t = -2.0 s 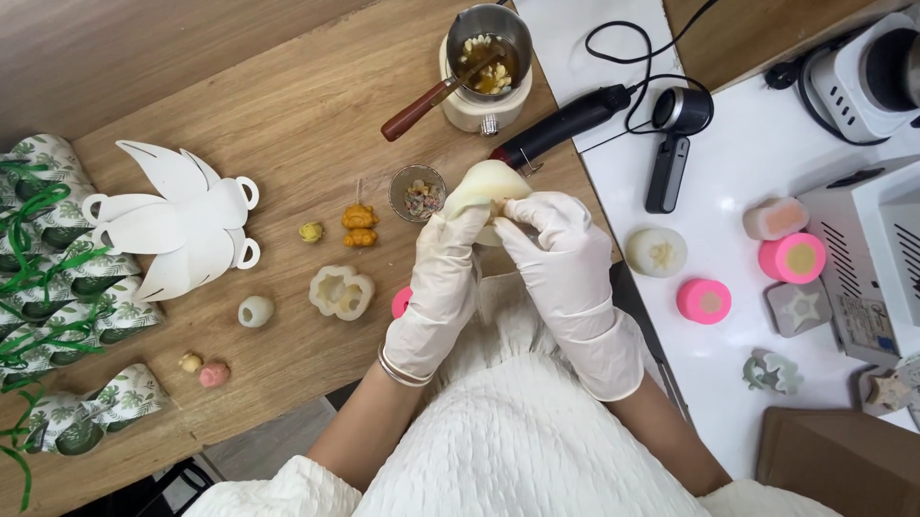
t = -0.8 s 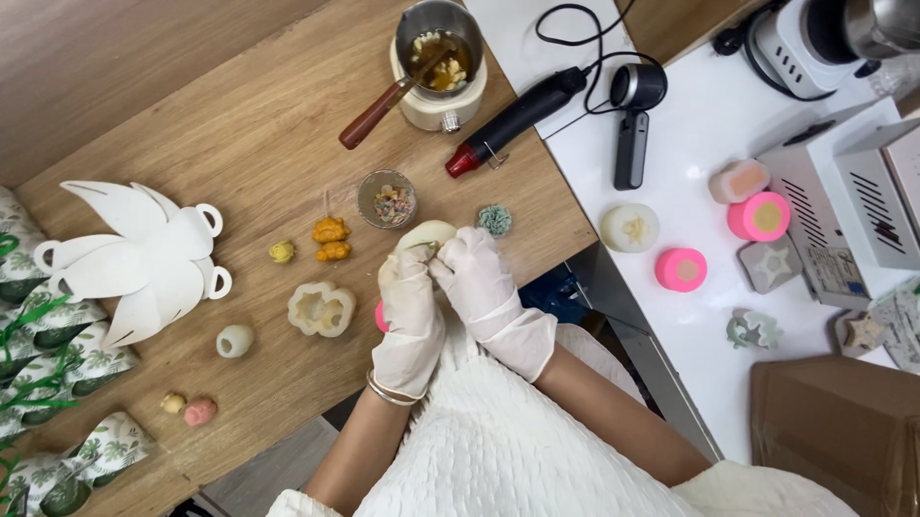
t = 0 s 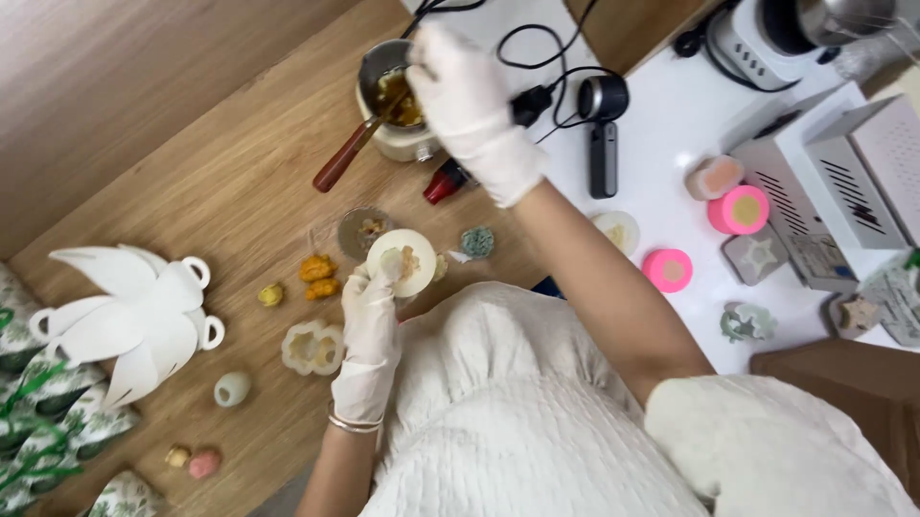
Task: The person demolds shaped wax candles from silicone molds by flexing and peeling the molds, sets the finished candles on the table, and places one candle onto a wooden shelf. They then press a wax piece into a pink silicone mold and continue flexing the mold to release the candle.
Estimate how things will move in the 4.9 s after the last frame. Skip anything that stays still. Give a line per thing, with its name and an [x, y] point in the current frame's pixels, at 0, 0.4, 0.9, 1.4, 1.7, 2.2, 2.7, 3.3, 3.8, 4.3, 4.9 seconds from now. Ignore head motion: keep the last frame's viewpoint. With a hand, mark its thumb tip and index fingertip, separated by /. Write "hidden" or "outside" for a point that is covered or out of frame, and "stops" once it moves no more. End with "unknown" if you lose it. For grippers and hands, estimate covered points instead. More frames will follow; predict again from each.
cream round silicone mold: [402, 263] [492, 237] [538, 214] [531, 208] stops
large pink silicone mold with yellow wax candle: [739, 210] [739, 210] [760, 189] [762, 194] [751, 220] [682, 244] [639, 261] [629, 284] [634, 254] [633, 277] [652, 288]
left hand: [391, 256]/[392, 256] [491, 235]/[465, 210] [539, 204]/[524, 182] [615, 231]/[600, 219] [755, 223]/[710, 187] [702, 227]/[687, 212] [633, 235]/[625, 235] [610, 248]/[608, 265] [618, 241]/[600, 211] [599, 240]/[612, 238] [629, 256]/[612, 272]
right hand: [418, 76]/[421, 69] [563, 171]/[571, 144] [776, 200]/[782, 188] [742, 187]/[797, 192] [727, 239]/[829, 183] [734, 221]/[708, 226] [709, 231]/[682, 251] [705, 258]/[677, 250] [682, 248]/[668, 221] [703, 242]/[674, 233] [723, 236]/[689, 240]

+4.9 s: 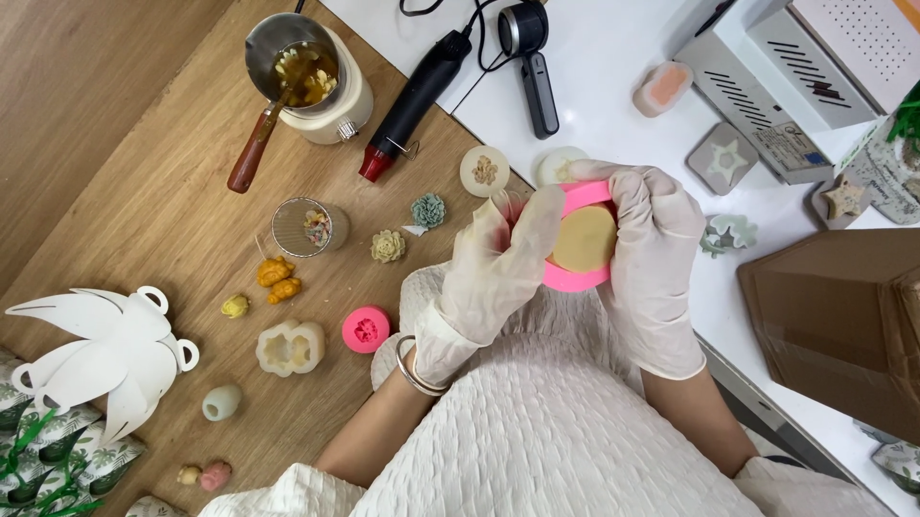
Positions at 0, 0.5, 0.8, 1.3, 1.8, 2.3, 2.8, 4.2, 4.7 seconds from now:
large pink silicone mold with yellow wax candle: [578, 237] [547, 234] [542, 232] [524, 242] [543, 262] [551, 276] [574, 281] [592, 275] [585, 278]
left hand: [544, 209]/[536, 227] [548, 200]/[542, 196] [529, 191]/[529, 193] [523, 188]/[525, 203] [549, 205]/[537, 235] [532, 216]/[538, 240] [549, 208]/[568, 239] [576, 211]/[604, 204] [557, 234]/[586, 211]
right hand: [621, 175]/[595, 183] [584, 227]/[586, 187] [577, 218]/[570, 214] [559, 243]/[559, 202] [576, 265]/[547, 223] [596, 258]/[579, 218] [622, 255]/[622, 222] [618, 251]/[631, 226] [610, 264]/[624, 223]

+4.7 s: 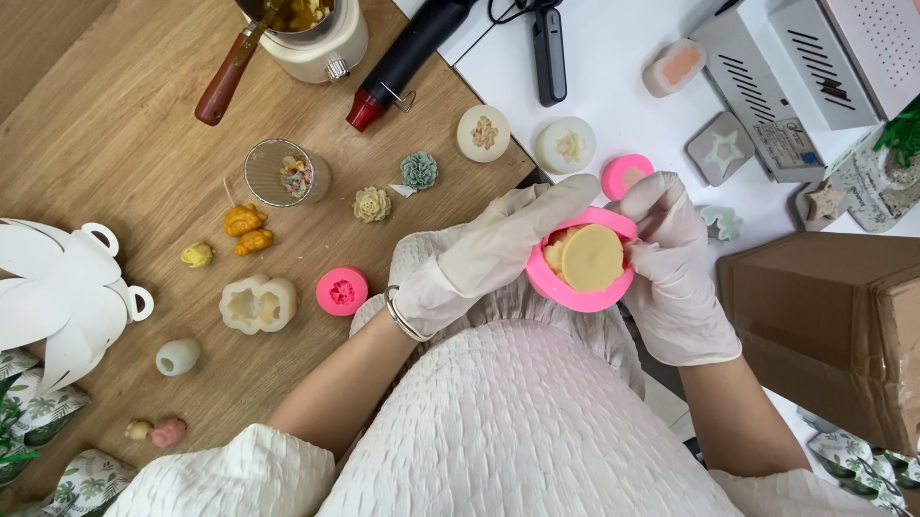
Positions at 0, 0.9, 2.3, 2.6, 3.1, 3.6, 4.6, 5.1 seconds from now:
large pink silicone mold with yellow wax candle: [584, 258] [567, 224] [598, 176] [590, 183] [586, 194] [572, 190] [545, 180] [542, 191]
left hand: [561, 210]/[591, 189] [543, 173]/[568, 167] [576, 218]/[541, 159] [627, 233]/[578, 153] [565, 207]/[552, 156] [526, 191]/[507, 158] [482, 155]/[477, 148] [495, 139]/[530, 131]
right hand: [615, 245]/[631, 205] [595, 247]/[604, 185] [625, 207]/[636, 157] [611, 212]/[610, 184] [609, 228]/[603, 198] [584, 235]/[603, 175] [561, 224]/[575, 161] [553, 250]/[561, 196]

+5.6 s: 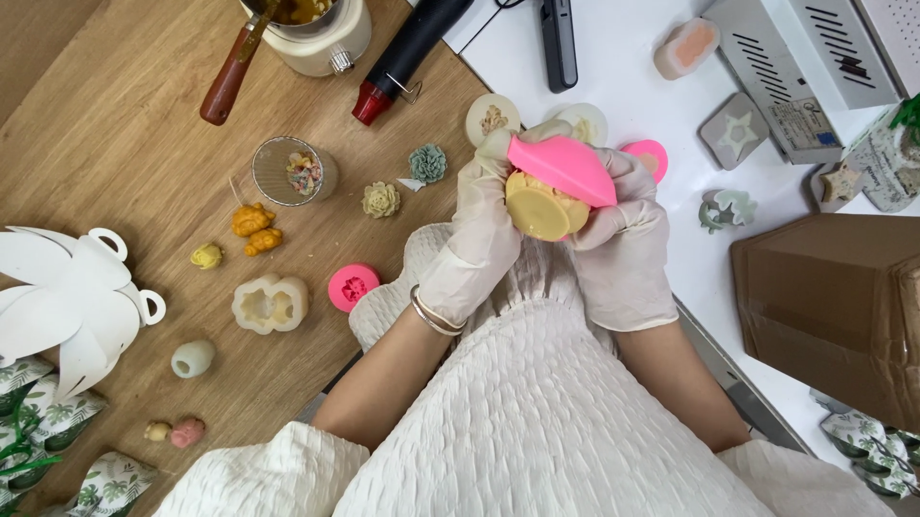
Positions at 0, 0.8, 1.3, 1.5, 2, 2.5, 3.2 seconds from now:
large pink silicone mold with yellow wax candle: [555, 187] [545, 166] [556, 186] [545, 179] [474, 135] [470, 133] [511, 126]
left hand: [514, 135]/[550, 134] [489, 113]/[517, 129] [513, 137]/[532, 145] [485, 133]/[505, 124] [427, 109]/[414, 95] [425, 109]/[431, 106] [450, 130]/[424, 102]
right hand: [582, 231]/[577, 159] [597, 160]/[578, 132] [612, 142]/[569, 136] [587, 144]/[563, 134] [504, 107]/[484, 97] [498, 96]/[476, 97] [537, 101]/[546, 93]

